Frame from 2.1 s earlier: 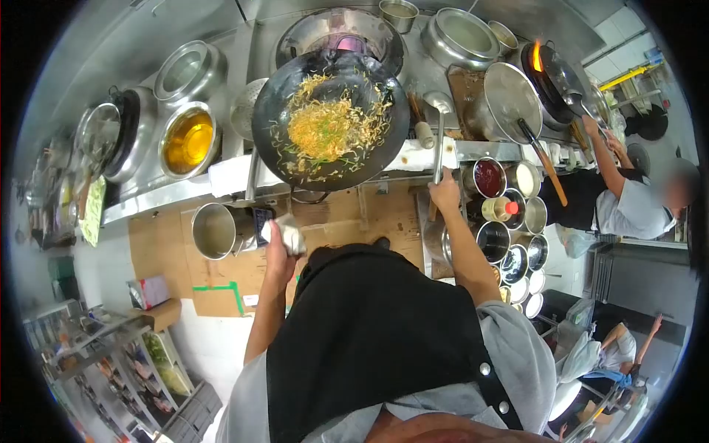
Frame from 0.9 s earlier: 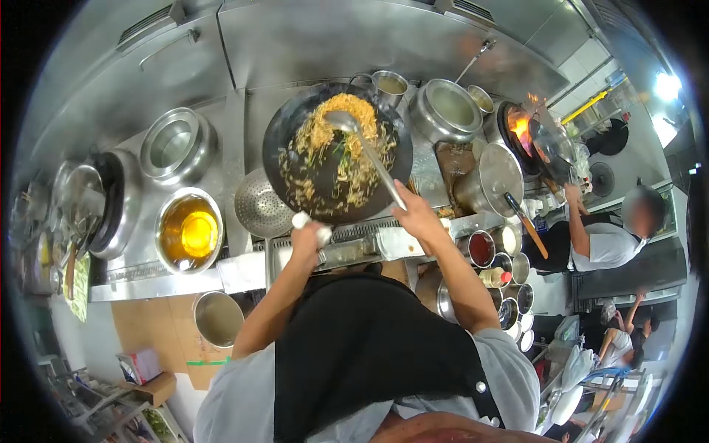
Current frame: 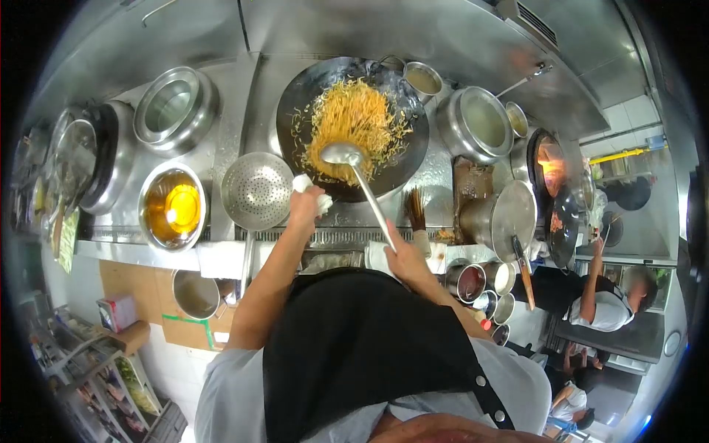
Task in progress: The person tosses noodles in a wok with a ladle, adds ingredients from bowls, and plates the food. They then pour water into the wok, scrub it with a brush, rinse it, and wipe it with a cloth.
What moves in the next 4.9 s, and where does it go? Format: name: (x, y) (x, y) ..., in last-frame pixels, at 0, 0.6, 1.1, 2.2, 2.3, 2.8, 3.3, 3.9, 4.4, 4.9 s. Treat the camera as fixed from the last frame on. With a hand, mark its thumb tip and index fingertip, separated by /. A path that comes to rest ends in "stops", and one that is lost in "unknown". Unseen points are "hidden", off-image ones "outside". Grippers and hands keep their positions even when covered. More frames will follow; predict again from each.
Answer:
black wok with noodles: (352, 130) (352, 131) (339, 170) (351, 131) stops
long steel ladle with wooden grip: (371, 202) (365, 197) (369, 239) (379, 163) (371, 182) (384, 182) (385, 173) (374, 195) stops
folded white cloth: (312, 193) (314, 194) (293, 248) (280, 263) (278, 277) (284, 248) (291, 239) (282, 256) (279, 284) (284, 246)
left hand: (321, 184)/(320, 186) (320, 192)/(321, 191) (303, 242)/(306, 241) (293, 268)/(296, 266) (286, 274)/(290, 271) (295, 246)/(298, 241) (301, 235)/(303, 231) (292, 255)/(291, 251) (286, 282)/(286, 280) (287, 233)/(295, 236)
right hand: (389, 237)/(391, 206) (384, 256)/(387, 224) (391, 308)/(395, 272) (383, 204)/(394, 183) (379, 231)/(389, 202) (402, 227)/(407, 198) (395, 218)/(402, 191) (403, 202)/(396, 186) (394, 118)/(380, 110) (463, 328)/(452, 315)

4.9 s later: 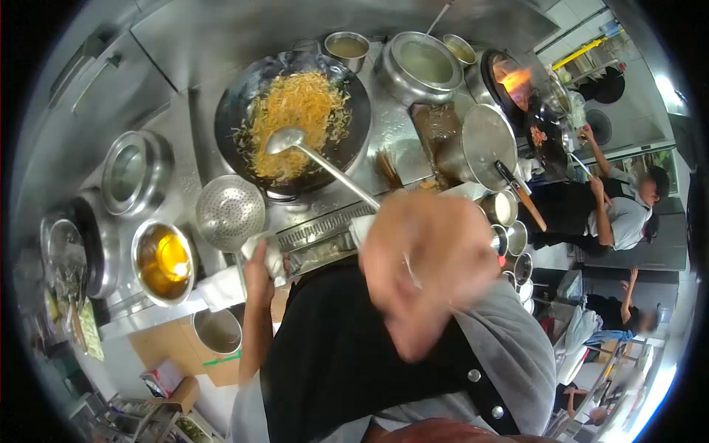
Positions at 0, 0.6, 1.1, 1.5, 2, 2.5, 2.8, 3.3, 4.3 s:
black wok with noodles: (292, 123) (297, 126) (294, 126) (296, 142) (293, 120) (290, 154) (295, 170) (312, 228) (316, 225)
long steel ladle with wooden grip: (336, 174) (345, 206) (330, 195) (350, 213) (311, 152) (337, 158) (328, 220) (363, 286) (363, 286)
folded white cloth: (265, 255) (277, 201) (273, 206) (275, 227) (276, 191) (277, 252) (281, 263) (309, 312) (359, 350)
left hand: (262, 241)/(272, 241) (283, 193)/(285, 193) (278, 204)/(281, 204) (280, 221)/(283, 220) (281, 183)/(283, 184) (282, 242)/(282, 239) (285, 255)/(287, 256) (307, 304)/(309, 302) (366, 351)/(363, 346)
right hand: (397, 285)/(349, 275) (376, 250)/(367, 218) (357, 238)/(349, 202) (369, 272)/(373, 245) (317, 190)/(322, 160) (352, 216)/(356, 178) (356, 273)/(354, 243) (406, 312)/(412, 281) (514, 344)/(514, 341)

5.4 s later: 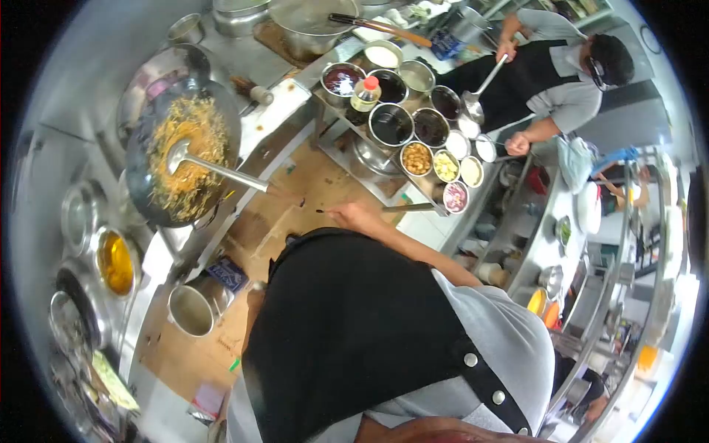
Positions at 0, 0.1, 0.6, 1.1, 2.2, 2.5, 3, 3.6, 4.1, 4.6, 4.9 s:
long steel ladle with wooden grip: (230, 174) (230, 174) (230, 174) (230, 174) (230, 174) (230, 174) (230, 174) (230, 174) (230, 174) (230, 174) (204, 115)
folded white cloth: (258, 288) (254, 295) (241, 265) (239, 261) (272, 283) (273, 282) (245, 329) (271, 343) (252, 290) (201, 234) (193, 219)
small metal seasoning spoon: hidden hidden hidden hidden (494, 142) (472, 127) (208, 74) (201, 122) hidden hidden hidden
left hand: (267, 285)/(262, 286) (266, 297)/(261, 298) (248, 265)/(245, 262) (246, 271)/(243, 265) (283, 284)/(276, 281) (282, 282)/(277, 281) (250, 324)/(248, 326) (282, 335)/(278, 339) (257, 284)/(257, 287) (181, 234)/(199, 222) (191, 211)/(192, 210)
right hand: (332, 215)/(328, 211) (328, 217)/(325, 213) (339, 215)/(337, 212) (448, 201)/(443, 200) (505, 152)/(502, 151) (491, 143)/(487, 139) (243, 60)/(240, 61) (205, 117)/(202, 115) (490, 179)/(487, 182) (270, 201)/(256, 161) (210, 144)/(212, 122)

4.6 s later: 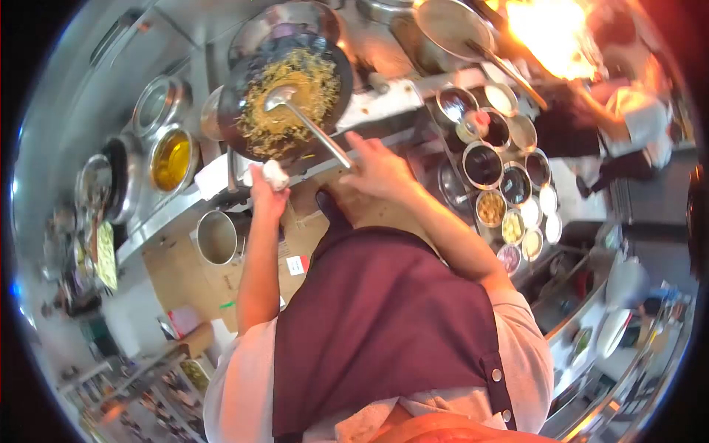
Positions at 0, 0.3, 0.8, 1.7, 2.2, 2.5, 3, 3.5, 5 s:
black wok with noodles: (285, 97) (283, 92) (273, 38) (277, 39) (270, 41) stops
long steel ladle with wooden grip: (318, 132) (324, 75) (331, 62) (323, 55) (238, 102) (226, 225) (235, 233) (222, 235) (281, 28)
folded white cloth: (269, 175) (269, 159) (254, 77) (257, 76) (244, 184) (260, 318) (298, 359) (254, 319) (223, 167)
left hand: (251, 166)/(273, 165) (271, 151)/(272, 150) (256, 71)/(260, 72) (261, 68)/(263, 69) (247, 183)/(247, 179) (267, 317)/(264, 320) (304, 356)/(303, 360) (260, 318)/(257, 321) (230, 165)/(230, 163)
right hand: (351, 178)/(356, 136) (320, 101)/(328, 84) (331, 91)/(335, 70) (335, 77)/(336, 68) (249, 137)/(242, 122) (230, 235)/(225, 221) (238, 245)/(236, 238) (223, 245)/(225, 245) (276, 47)/(279, 34)

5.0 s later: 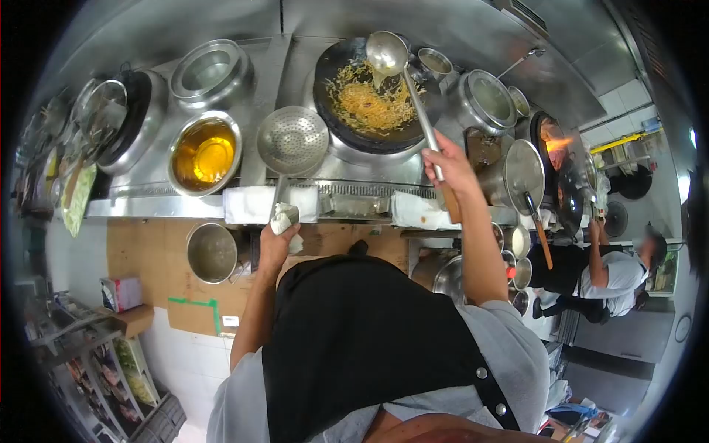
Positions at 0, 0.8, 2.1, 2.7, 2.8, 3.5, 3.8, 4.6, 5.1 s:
black wok with noodles: (377, 92) (380, 91) (381, 87) (377, 97) (369, 114) (381, 119) (378, 121) (384, 252) (333, 364)
long steel ladle with wooden grip: (421, 116) (419, 116) (401, 150) (419, 133) (423, 134) (418, 172) (465, 183) (397, 343) (313, 419)
folded white cloth: (286, 223) (359, 138) (348, 131) (339, 151) (328, 182) (347, 173) (324, 187) (304, 270) (267, 366)
left hand: (296, 226)/(294, 220) (365, 133)/(366, 133) (354, 127)/(355, 130) (347, 152)/(345, 149) (338, 178)/(337, 177) (356, 168)/(357, 167) (330, 185)/(333, 186) (313, 270)/(313, 272) (275, 369)/(274, 366)
right hand: (423, 151)/(425, 129) (422, 147)/(430, 127) (411, 192)/(417, 163) (424, 177)/(434, 149) (423, 182)/(436, 152) (422, 220)/(427, 207) (432, 230)/(437, 221) (365, 372)/(383, 355) (289, 435)/(310, 424)

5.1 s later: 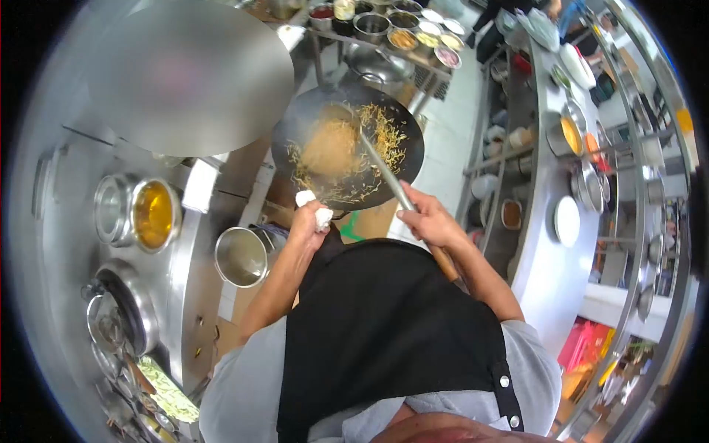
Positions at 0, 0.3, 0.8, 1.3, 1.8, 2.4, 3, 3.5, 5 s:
black wok with noodles: (348, 147) (395, 178) (412, 185) (362, 226) (374, 194) (372, 223) (439, 223) (543, 214) (524, 197)
long steel ladle with wooden grip: (385, 175) (432, 218) (475, 224) (392, 278) (419, 268) (422, 294) (467, 290) (586, 278) (519, 253)
folded white cloth: (315, 209) (357, 230) (363, 238) (319, 275) (331, 230) (311, 300) (373, 267) (492, 247) (472, 231)
left hand: (322, 202)/(318, 202) (365, 219)/(363, 219) (372, 232)/(370, 234) (327, 269)/(326, 269) (334, 233)/(336, 233) (319, 297)/(322, 289) (382, 265)/(380, 266) (499, 247)/(496, 245) (480, 232)/(477, 231)
right hand: (402, 217)/(401, 189) (441, 262)/(450, 232) (471, 264)/(480, 235) (391, 315)/(395, 288) (401, 315)/(422, 291) (409, 327)/(419, 303) (466, 324)/(464, 300) (580, 302)/(578, 289) (508, 290)/(513, 279)

